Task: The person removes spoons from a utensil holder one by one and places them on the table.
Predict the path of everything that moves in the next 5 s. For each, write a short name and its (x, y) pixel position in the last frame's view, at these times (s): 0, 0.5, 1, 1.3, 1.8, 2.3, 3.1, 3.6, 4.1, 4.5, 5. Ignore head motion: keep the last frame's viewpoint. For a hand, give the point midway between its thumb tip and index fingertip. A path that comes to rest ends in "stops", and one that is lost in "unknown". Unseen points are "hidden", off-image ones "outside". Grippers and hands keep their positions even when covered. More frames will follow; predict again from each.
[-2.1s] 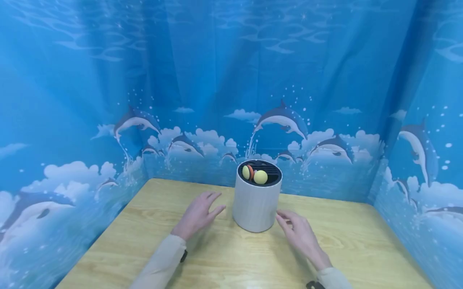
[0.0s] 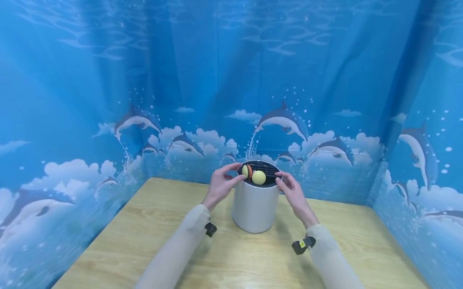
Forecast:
yellow spoon: (245, 172) (245, 171) (247, 172) (247, 172) (249, 172) (248, 170) (248, 163) (245, 156) (243, 153) (237, 145) (229, 137)
left hand: (243, 170) (246, 169) (246, 171) (245, 171) (245, 170) (246, 168) (246, 160) (245, 156) (243, 152) (237, 143) (229, 135)

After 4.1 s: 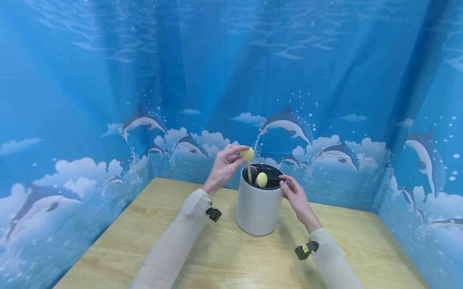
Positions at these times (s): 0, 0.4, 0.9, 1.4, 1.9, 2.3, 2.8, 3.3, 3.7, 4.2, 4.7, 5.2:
yellow spoon: (247, 155) (242, 147) (234, 139) (231, 147) (229, 160) (227, 172) (222, 186) (219, 197) (219, 200) (220, 212) (216, 224) (215, 229)
left hand: (247, 153) (242, 145) (234, 136) (233, 145) (230, 159) (229, 172) (224, 185) (221, 197) (221, 200) (221, 213) (218, 226) (216, 230)

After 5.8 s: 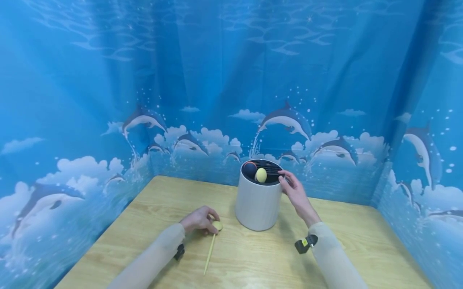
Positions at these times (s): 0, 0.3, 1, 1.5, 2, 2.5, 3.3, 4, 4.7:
left hand: (218, 228) (218, 228) (218, 224) (218, 215) (223, 200) (227, 190) (238, 179) (256, 177) (263, 174)

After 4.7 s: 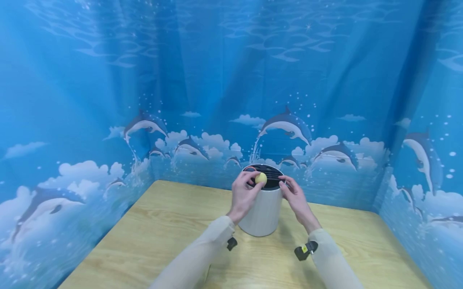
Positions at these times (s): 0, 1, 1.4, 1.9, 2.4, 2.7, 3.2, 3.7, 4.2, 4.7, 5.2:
yellow spoon: (261, 179) (256, 169) (249, 162) (237, 155) (220, 154) (212, 153) (209, 158) (208, 169) (211, 180) (212, 197) (208, 214)
left hand: (263, 178) (257, 167) (252, 161) (239, 153) (223, 151) (215, 150) (211, 156) (210, 167) (213, 179) (213, 197) (209, 215)

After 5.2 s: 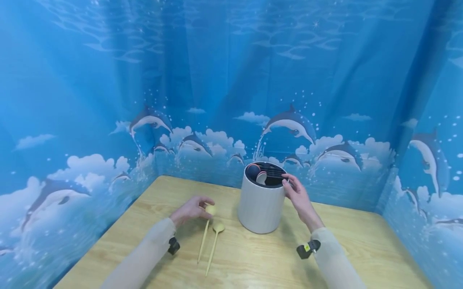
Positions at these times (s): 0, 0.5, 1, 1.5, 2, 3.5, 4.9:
yellow spoon: (211, 210) (208, 214) (206, 222) stops
left hand: (212, 211) (210, 214) (208, 223) (208, 224) (208, 224) (210, 213) (228, 188)

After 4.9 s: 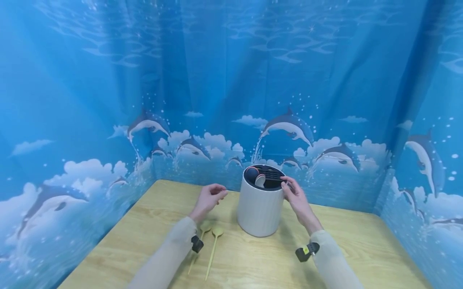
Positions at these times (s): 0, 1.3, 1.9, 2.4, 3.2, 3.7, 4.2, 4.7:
dark navy spoon: (252, 174) (252, 174) (252, 173) (251, 172) (248, 163) (246, 157) (243, 154) (240, 151)
left hand: (227, 190) (250, 171) (255, 171) (252, 171) (251, 159) (249, 154) (248, 152) (244, 149)

